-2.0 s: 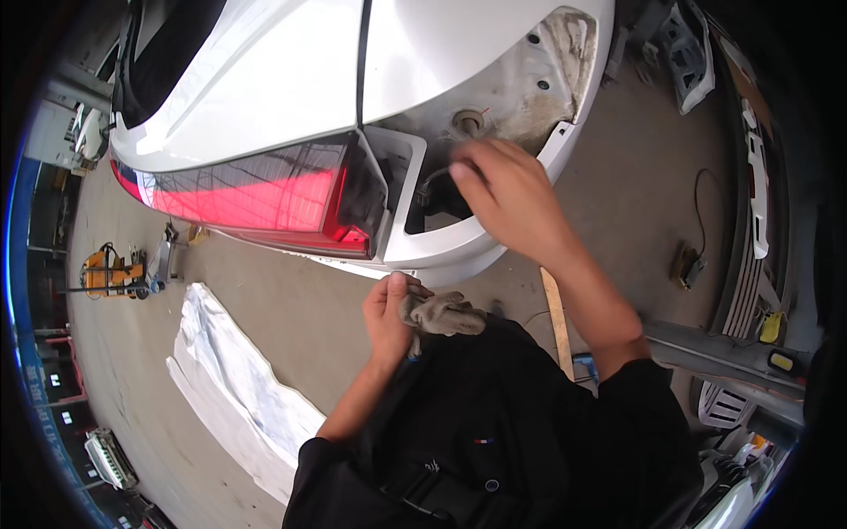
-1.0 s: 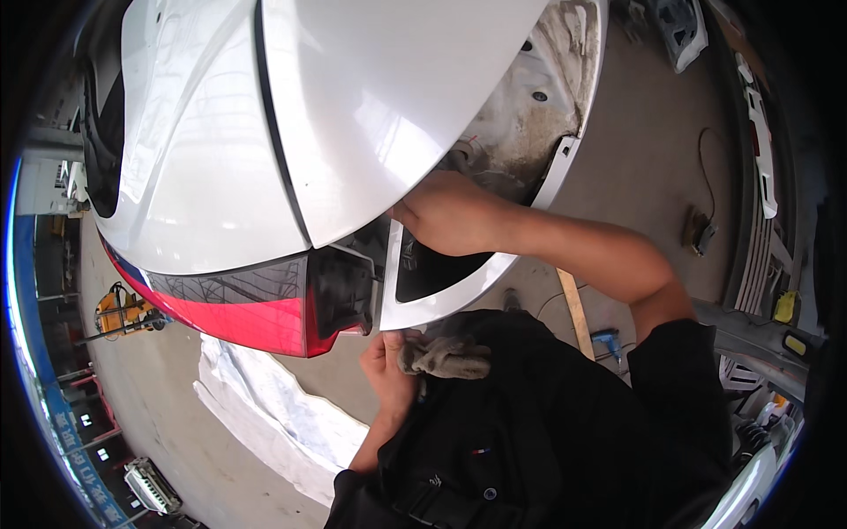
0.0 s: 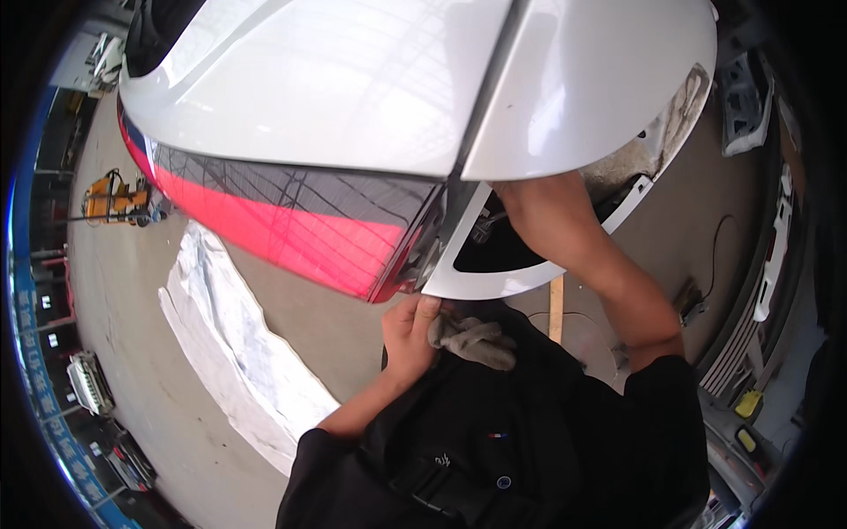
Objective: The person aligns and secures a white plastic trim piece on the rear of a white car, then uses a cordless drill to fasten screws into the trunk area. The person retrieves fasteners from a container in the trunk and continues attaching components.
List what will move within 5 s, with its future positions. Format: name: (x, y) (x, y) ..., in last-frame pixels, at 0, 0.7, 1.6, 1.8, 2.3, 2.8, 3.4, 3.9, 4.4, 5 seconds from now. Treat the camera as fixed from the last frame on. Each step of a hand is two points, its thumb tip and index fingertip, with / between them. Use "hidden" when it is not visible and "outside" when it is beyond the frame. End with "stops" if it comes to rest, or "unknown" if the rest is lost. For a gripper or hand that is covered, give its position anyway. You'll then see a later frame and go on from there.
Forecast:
bunched gray work gloves: (472, 340) (470, 354) (431, 342) (436, 343) (458, 343) (464, 338) (453, 325) (439, 324) (431, 328) (436, 333)
left hand: (432, 297)/(447, 309) (441, 313)/(446, 310) (401, 309)/(403, 302) (409, 308)/(409, 303) (436, 305)/(433, 301) (438, 296)/(436, 292) (417, 282)/(430, 292) (407, 284)/(418, 299) (399, 285)/(414, 300) (403, 288)/(421, 301)
right hand: (490, 175)/(494, 172) (505, 209)/(515, 205) (537, 264)/(540, 261) (516, 272)/(517, 259) (454, 286)/(455, 247) (446, 270)/(454, 260) (535, 274)/(539, 273) (539, 248)/(545, 255) (534, 241)/(538, 247) (455, 166)/(479, 185)

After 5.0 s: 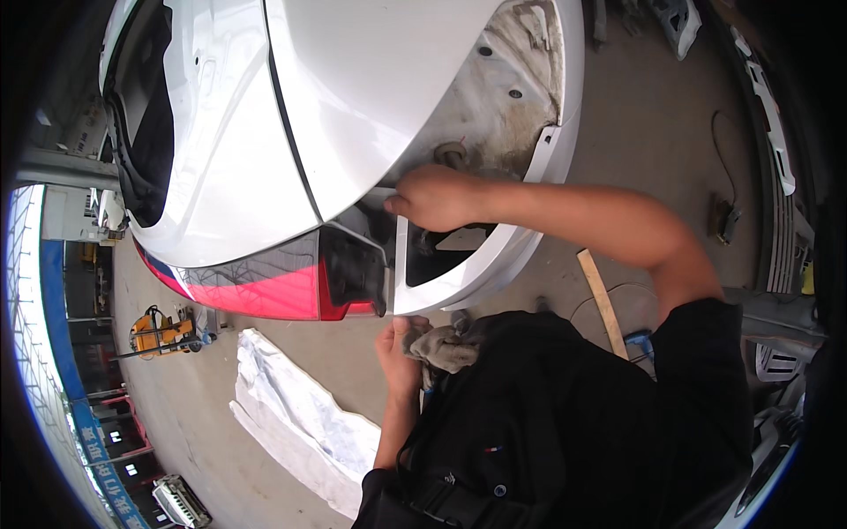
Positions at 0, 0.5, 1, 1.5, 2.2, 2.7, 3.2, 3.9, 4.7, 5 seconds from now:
bunched gray work gloves: (442, 346) (452, 345) (463, 347) (468, 342) (470, 344) (470, 341) (460, 343) (429, 343) (421, 356) (423, 357)
left hand: (397, 318)/(422, 324) (405, 318)/(431, 322) (411, 315)/(441, 320) (415, 314)/(443, 319) (417, 314)/(445, 320) (416, 315)/(443, 320) (408, 316)/(438, 322) (408, 320)/(435, 331) (410, 332)/(424, 340) (410, 332)/(426, 341)
right hand: (386, 208)/(420, 212) (392, 199)/(413, 203) (396, 194)/(405, 186) (395, 199)/(398, 188) (399, 199)/(396, 190) (401, 192)/(410, 182) (465, 332)/(486, 320) (421, 414)/(451, 386) (425, 387)/(456, 361) (428, 387)/(460, 360)

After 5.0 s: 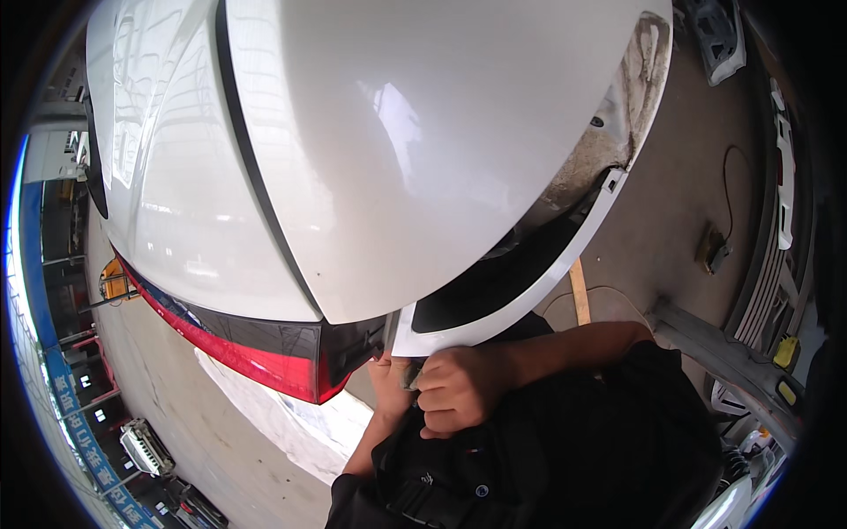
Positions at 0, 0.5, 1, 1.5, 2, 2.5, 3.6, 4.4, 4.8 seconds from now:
bunched gray work gloves: (412, 376) (411, 372) (428, 357) (404, 361) (382, 434) (300, 384) (227, 345) (209, 320) (203, 313)
white car tailgate with red light bar: (179, 294) (179, 294) (179, 294) (179, 294) (179, 294) (179, 294) (120, 216) (35, 342) (35, 342)
left hand: (401, 350)/(415, 356) (399, 346)/(417, 354) (401, 328)/(424, 338) (380, 354)/(386, 354) (371, 430)/(375, 431) (292, 385)/(297, 384) (221, 344)/(224, 346) (208, 314)/(212, 313) (211, 323)/(217, 322)
right hand: (423, 430)/(458, 404) (421, 426)/(453, 405) (435, 434)/(421, 417) (421, 442)/(428, 429) (254, 283)/(254, 275) (200, 211)/(195, 206) (125, 281)/(125, 259) (132, 399)/(132, 391) (131, 380)/(129, 374)

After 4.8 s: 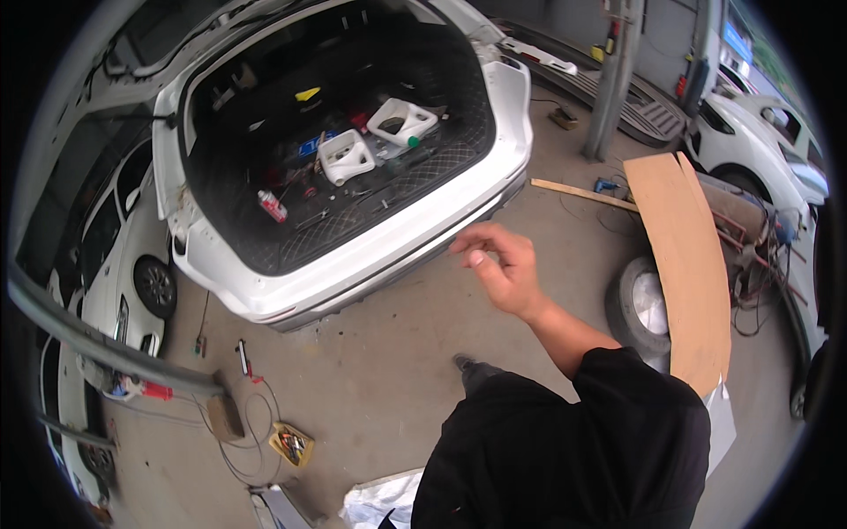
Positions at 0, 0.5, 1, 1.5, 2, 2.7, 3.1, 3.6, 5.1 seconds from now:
bunched gray work gloves: (397, 451) (383, 417) (338, 246) (403, 162) (427, 119) (411, 112) stops
left hand: (412, 474)/(415, 472) (363, 415)/(372, 401) (334, 259)/(339, 261) (326, 261)/(326, 260) (331, 269)/(329, 268) (326, 235)/(322, 239) stops
right hand: (478, 251)/(466, 235) (405, 249)/(404, 227) (350, 254)/(346, 244) (404, 164)/(412, 159) (434, 132)/(434, 120) (388, 127)/(391, 129) (410, 180)/(410, 172) (409, 181)/(409, 173) (347, 142)/(349, 140)

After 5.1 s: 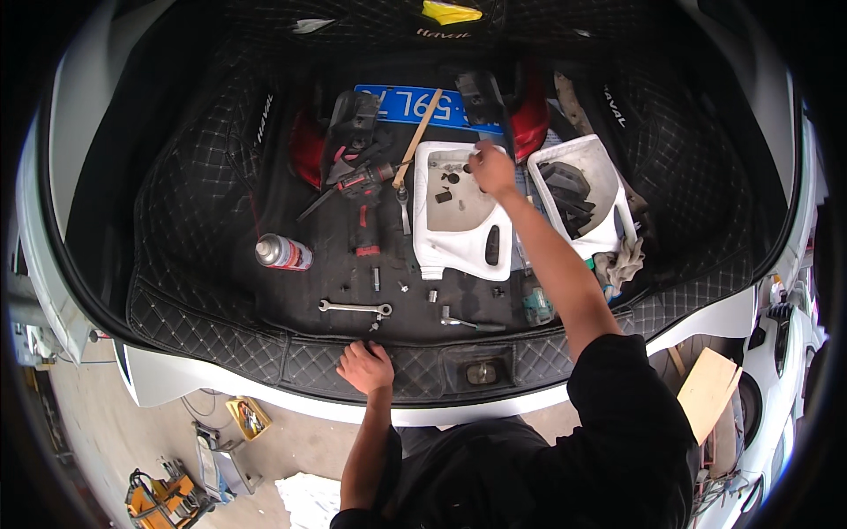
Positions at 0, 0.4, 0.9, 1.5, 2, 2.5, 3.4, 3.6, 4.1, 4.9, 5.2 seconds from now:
black plastic cover panels: (566, 189) (566, 189) (560, 181) (571, 164) (565, 179) (568, 175) (403, 124) stops
small black plastic bracket: hidden hidden hidden (582, 223) (582, 223) (582, 223) (582, 223) (576, 223) (578, 199) (474, 357) (409, 362)
left hand: (370, 344)/(362, 347) (366, 345)/(357, 349) (362, 344)/(352, 346) (362, 347)/(352, 349) (363, 346)/(353, 346) (366, 346)/(357, 348) (363, 345)/(354, 349) (362, 343)/(352, 347) (359, 344)/(349, 347) (452, 358)/(453, 352) (393, 357)/(391, 354)
right hand: (473, 159)/(478, 151) (528, 182)/(531, 173) (569, 211)/(572, 198) (583, 173)/(581, 165) (575, 167)/(575, 174) (577, 182)/(581, 173) (568, 207)/(569, 200) (573, 229)/(572, 220) (556, 222)/(554, 204) (550, 219)/(546, 202) (559, 210)/(556, 204)

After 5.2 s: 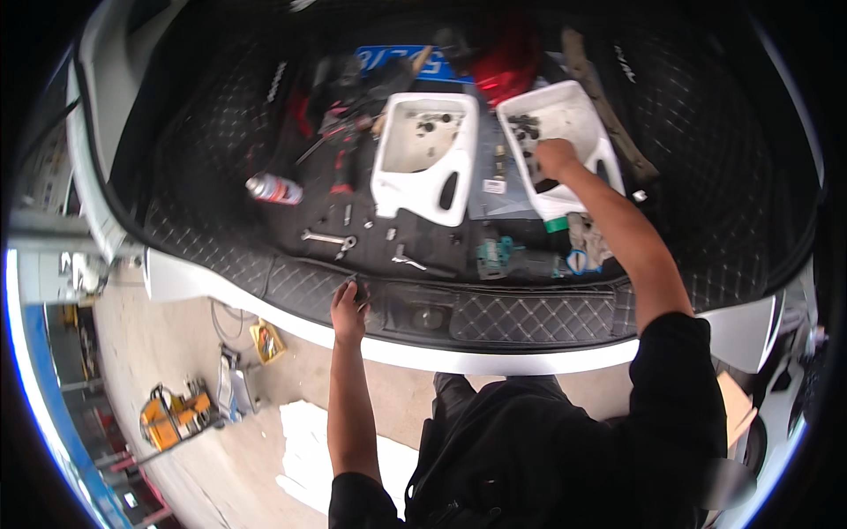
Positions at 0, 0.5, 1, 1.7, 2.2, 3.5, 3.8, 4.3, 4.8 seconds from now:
small black plastic bracket: (359, 291) (350, 245) (369, 234) (368, 249) stops
small black plastic bracket: (539, 164) (457, 221) (426, 237) (427, 246) (427, 246) (427, 246) (427, 246) (427, 246) hidden
small dark fastener: hidden hidden hidden hidden hidden (531, 122) (527, 126) (465, 275) (406, 334)
left hand: (351, 287)/(353, 284) (358, 248)/(358, 243) (377, 238)/(367, 235) (366, 269)/(359, 268) (366, 271)/(359, 269) (369, 272)/(361, 271) (370, 270)/(363, 269) (389, 270)/(385, 270) (394, 362)/(394, 351)
right hand: (545, 165)/(544, 159) (469, 215)/(468, 204) (435, 251)/(436, 234) (535, 133)/(533, 131) (530, 132)/(530, 132) (536, 118)/(535, 122) (531, 131)/(536, 133) (461, 279)/(466, 276) (406, 342)/(403, 330)

